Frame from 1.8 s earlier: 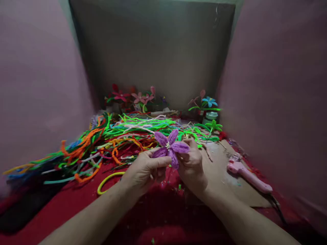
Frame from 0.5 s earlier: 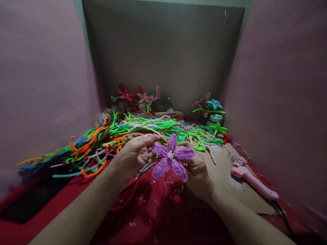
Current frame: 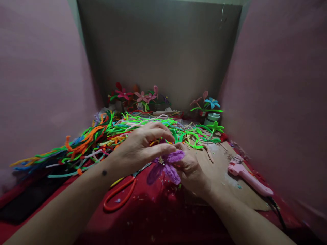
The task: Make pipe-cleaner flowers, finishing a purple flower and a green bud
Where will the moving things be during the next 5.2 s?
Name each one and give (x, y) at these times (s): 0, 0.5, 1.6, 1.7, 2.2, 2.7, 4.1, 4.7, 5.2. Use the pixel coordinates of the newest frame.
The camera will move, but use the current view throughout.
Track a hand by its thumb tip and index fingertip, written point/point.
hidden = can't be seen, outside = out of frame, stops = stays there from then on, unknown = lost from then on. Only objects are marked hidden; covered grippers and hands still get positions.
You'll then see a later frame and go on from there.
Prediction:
purple pipe-cleaner flower: (162, 162) (167, 154) (179, 139) (180, 139) (183, 137) (188, 132) (187, 139) stops
left hand: (176, 149)/(179, 149) (179, 138)/(176, 138) (182, 161)/(177, 165) (187, 157)/(178, 164) (190, 152)/(184, 154) (184, 148)/(182, 140) (181, 150)/(174, 159) (192, 157)/(180, 168) (192, 159)/(187, 157)
right hand: (168, 163)/(165, 173) (174, 158)/(168, 165) (179, 149)/(174, 144) (181, 148)/(176, 144) (180, 146)/(177, 142) (187, 138)/(186, 140) (182, 146)/(179, 143) (186, 145)/(181, 145) (183, 144)/(181, 143)

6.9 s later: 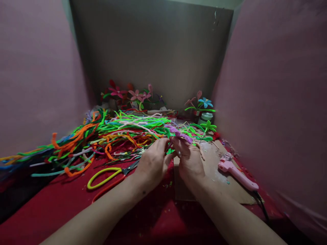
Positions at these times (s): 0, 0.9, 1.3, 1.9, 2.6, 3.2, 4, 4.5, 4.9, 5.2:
purple pipe-cleaner flower: (178, 133) (174, 133) (172, 134) (173, 134) (165, 135) (167, 137) (174, 131) (172, 135) (173, 132) (177, 128)
left hand: (173, 151)/(172, 144) (172, 143)/(168, 145) (169, 147)/(165, 149) (168, 148)/(168, 154) (164, 147)/(162, 152) (166, 150)/(160, 156) (171, 155)/(171, 163) (166, 156)/(169, 162) (168, 150)/(165, 163) (170, 144)/(169, 157)
right hand: (175, 138)/(173, 138) (169, 142)/(164, 142) (170, 140)/(167, 140) (169, 140)/(165, 136) (164, 142)/(162, 145) (165, 146)/(160, 143) (174, 133)/(171, 140) (171, 138)/(167, 140) (171, 135)/(168, 141) (176, 130)/(172, 138)

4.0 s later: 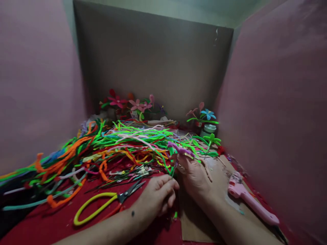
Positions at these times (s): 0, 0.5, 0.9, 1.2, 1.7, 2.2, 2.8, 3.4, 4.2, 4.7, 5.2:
purple pipe-cleaner flower: (180, 150) (178, 154) (180, 152) (184, 148) (183, 149) (185, 148) (175, 152) (176, 154) (175, 156) (176, 154) (178, 155)
left hand: (177, 179)/(177, 189) (171, 181)/(174, 188) (174, 175)/(171, 191) (176, 166)/(175, 183) (174, 168)/(165, 180) (175, 171)/(174, 174) (176, 168)/(179, 165) (176, 171)/(177, 166) (173, 165)/(168, 176) (171, 168)/(173, 166) (171, 172)/(172, 168)
right hand: (180, 153)/(176, 160) (176, 158)/(172, 160) (177, 157)/(174, 163) (183, 151)/(178, 160) (179, 155)/(174, 159) (183, 153)/(177, 155) (175, 159)/(170, 157) (175, 160)/(170, 154) (171, 165)/(169, 166) (172, 165)/(172, 164) (174, 165)/(170, 162)

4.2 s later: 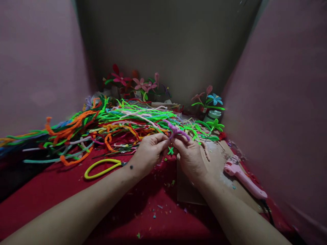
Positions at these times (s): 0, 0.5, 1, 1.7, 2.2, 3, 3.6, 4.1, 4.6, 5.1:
left hand: (174, 139)/(168, 149) (172, 142)/(174, 141) (172, 147)/(172, 144) (171, 142)/(173, 146) (174, 140)/(170, 145) (170, 147)/(169, 153) (172, 141)/(170, 150) (170, 142)/(172, 150) (172, 145)/(176, 148) (174, 142)/(167, 153)

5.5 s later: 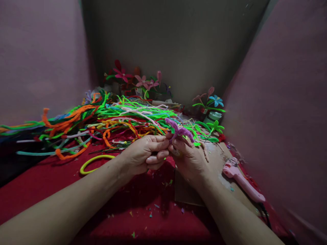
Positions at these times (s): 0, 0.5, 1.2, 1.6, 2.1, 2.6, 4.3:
left hand: (171, 141)/(172, 150) (171, 142)/(171, 149) (173, 144)/(168, 154) (166, 146)/(168, 148) (169, 143)/(172, 148) (170, 146)/(172, 147) (170, 143)/(165, 153)

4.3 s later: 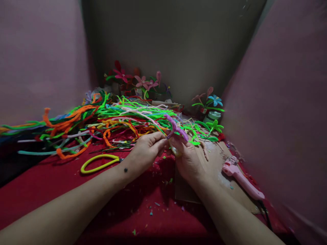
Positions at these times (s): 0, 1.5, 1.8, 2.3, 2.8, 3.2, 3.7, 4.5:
purple pipe-cleaner flower: (176, 128) (179, 130) (177, 128) (179, 129) (180, 131) (181, 129) (182, 132) (179, 128)
left hand: (170, 141)/(165, 151) (170, 144)/(171, 148) (172, 139)/(171, 145) (171, 141)/(171, 147) (167, 142)/(168, 149) (173, 141)/(168, 148) (169, 149)/(171, 152) (172, 142)/(168, 149)
right hand: (172, 139)/(171, 139) (171, 140)/(169, 137) (172, 139)/(169, 138) (173, 141)/(172, 137) (170, 141)/(169, 136) (172, 140)/(171, 139) (171, 141)/(172, 139) (172, 139)/(174, 145)

